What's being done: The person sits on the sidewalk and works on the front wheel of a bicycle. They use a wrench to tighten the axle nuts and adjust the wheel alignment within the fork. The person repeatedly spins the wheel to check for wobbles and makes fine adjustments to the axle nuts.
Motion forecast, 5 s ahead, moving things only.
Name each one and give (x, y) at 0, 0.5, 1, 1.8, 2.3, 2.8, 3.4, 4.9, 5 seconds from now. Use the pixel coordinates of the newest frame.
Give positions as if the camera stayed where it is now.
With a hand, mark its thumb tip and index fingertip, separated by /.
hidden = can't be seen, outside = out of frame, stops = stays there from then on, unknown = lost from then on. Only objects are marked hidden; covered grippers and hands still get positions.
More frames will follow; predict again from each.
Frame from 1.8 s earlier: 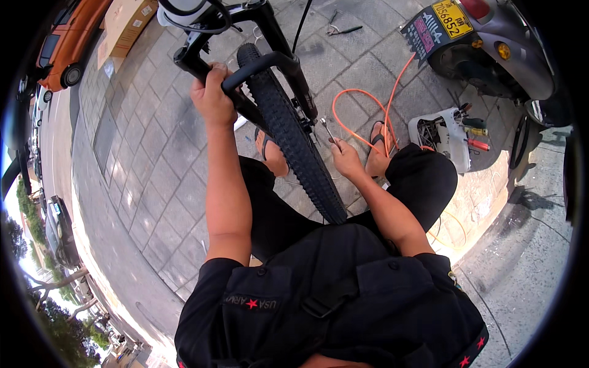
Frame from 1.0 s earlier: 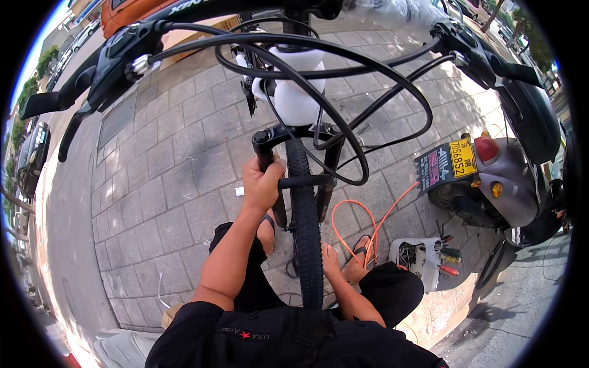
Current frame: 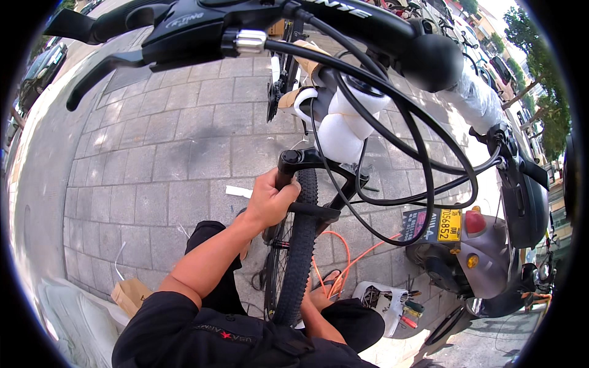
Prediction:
black mountain bicycle: (315, 175) (329, 205) (324, 222) (326, 224) (326, 217) (327, 219) (324, 219) (333, 227) (331, 227)
silver wrench: hidden hidden (286, 277) (281, 267) (286, 263) (288, 257) (287, 259) hidden hidden
left hand: (296, 183)/(293, 185) (316, 179)/(312, 179) (331, 183)/(323, 180) (335, 191)/(328, 185) (334, 187)/(326, 184) (335, 188)/(326, 185) (332, 187)/(324, 185) (338, 195)/(331, 190) (335, 195)/(329, 189)
right hand: (297, 267)/(293, 271) (344, 284)/(342, 283) (289, 294)/(292, 296) (283, 268)/(288, 274) (283, 274)/(289, 280) (292, 264)/(298, 269) (284, 266)/(290, 273) (285, 267)/(284, 269) (284, 264)/(283, 266)

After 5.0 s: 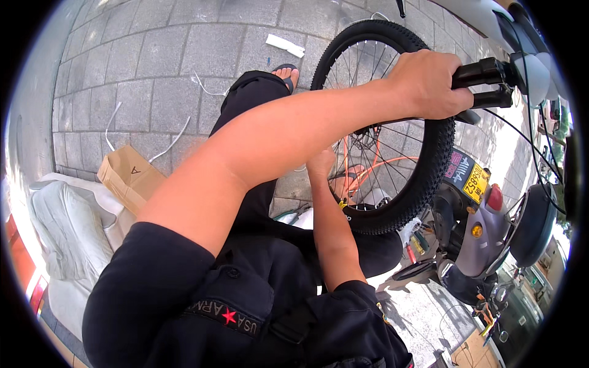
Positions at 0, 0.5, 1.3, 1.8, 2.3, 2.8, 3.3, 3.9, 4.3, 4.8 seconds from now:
black mountain bicycle: (434, 124) (433, 113) (433, 115) (429, 118) (428, 117) (430, 117) (424, 117) (422, 99) (418, 93) (415, 86)
silver wrench: hidden (331, 147) (344, 132) (343, 136) (335, 135) (334, 134) (332, 138) (373, 216) (364, 191) (392, 185)
left hand: (461, 94)/(445, 82) (461, 87)/(444, 77) (462, 88)/(444, 77) (463, 93)/(444, 80) (462, 82)/(446, 73) (469, 84)/(451, 74) (467, 83)/(447, 71) (429, 46)/(423, 45) (411, 38)/(400, 27) (392, 66)/(387, 58)
right hand: (316, 141)/(312, 143) (332, 159)/(334, 164) (350, 151)/(349, 155) (341, 145)/(343, 147) (335, 147)/(334, 152) (333, 146)/(332, 149) (329, 148)/(327, 155) (361, 223)/(368, 213) (339, 204)/(365, 185) (360, 199)/(378, 181)

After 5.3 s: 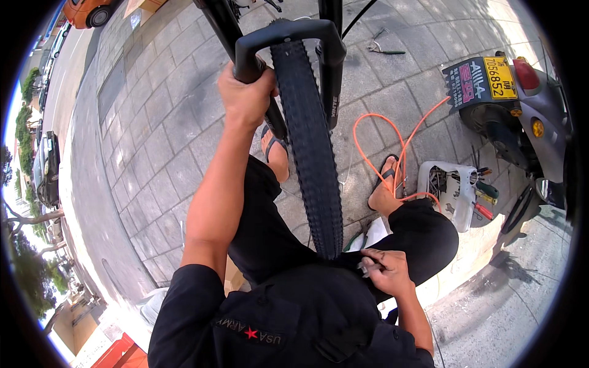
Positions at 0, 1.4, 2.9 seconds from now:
black mountain bicycle: (294, 69) (294, 68) (272, 97)
silver wrench: (370, 267) (367, 211) (349, 195)
right hand: (368, 256)/(368, 247) (330, 218)/(342, 192) (325, 212)/(334, 188)

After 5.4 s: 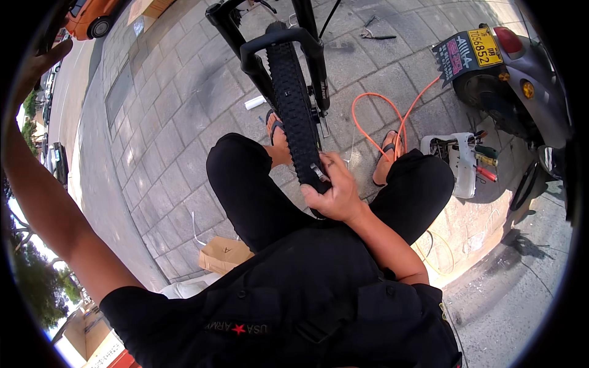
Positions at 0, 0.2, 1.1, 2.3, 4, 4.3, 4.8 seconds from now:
black mountain bicycle: (285, 64) (285, 67) (280, 87) (270, 81) (231, 99) (234, 102) (244, 98)
silver wrench: (319, 172) (313, 169) (337, 154) (291, 165) hidden (359, 155) (359, 155)
right hand: (305, 189)/(316, 155) (304, 186)/(315, 153) (310, 179)/(324, 153) (292, 183)/(298, 183) (333, 151)/(329, 145) (337, 154)/(338, 152) (334, 161)/(340, 156)

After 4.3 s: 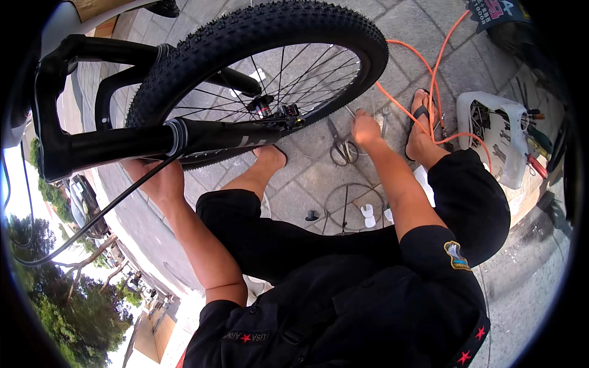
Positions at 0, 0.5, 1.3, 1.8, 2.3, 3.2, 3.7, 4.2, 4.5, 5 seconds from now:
black mountain bicycle: (198, 133) (204, 132) (222, 149) (222, 149) (222, 149) (213, 120) (210, 127) stops
thin metal hex key: (351, 112) (355, 117) (363, 135) (370, 149) (335, 126) (317, 98) (328, 124) (343, 133) (346, 127) (314, 125)
left hand: (162, 135)/(136, 132) (170, 142)/(134, 142) outside outside (290, 148)/(297, 146) (294, 114)/(300, 127) (291, 115)/(305, 132) (288, 115)/(302, 129) stops
right hand: (358, 124)/(358, 121) (355, 133)/(361, 125) (368, 139)/(372, 132) (364, 137)/(366, 132) (336, 135)/(335, 118) (314, 104)/(315, 106) (319, 107)/(315, 115) (315, 112)/(314, 122) stops

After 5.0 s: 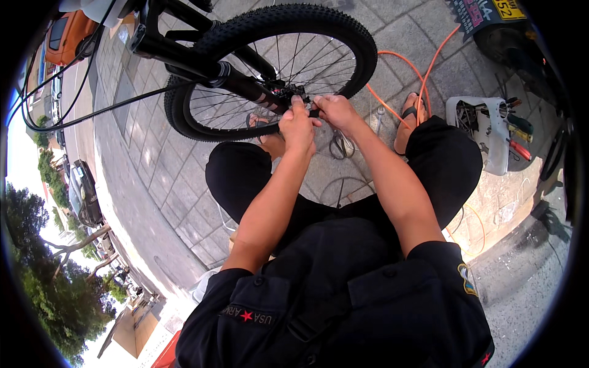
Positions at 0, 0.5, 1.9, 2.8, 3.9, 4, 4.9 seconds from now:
black mountain bicycle: (239, 81) (238, 78) (236, 81) (238, 80) (236, 79) (235, 81) (230, 67)
thin metal hex key: (316, 109) (312, 103) (308, 104) (332, 123) (310, 102) (308, 104) (315, 101)
right hand: (316, 98)/(313, 106) (308, 105)/(306, 102) (303, 107)/(302, 105) (317, 103)/(313, 103) (309, 102)/(307, 99) stops

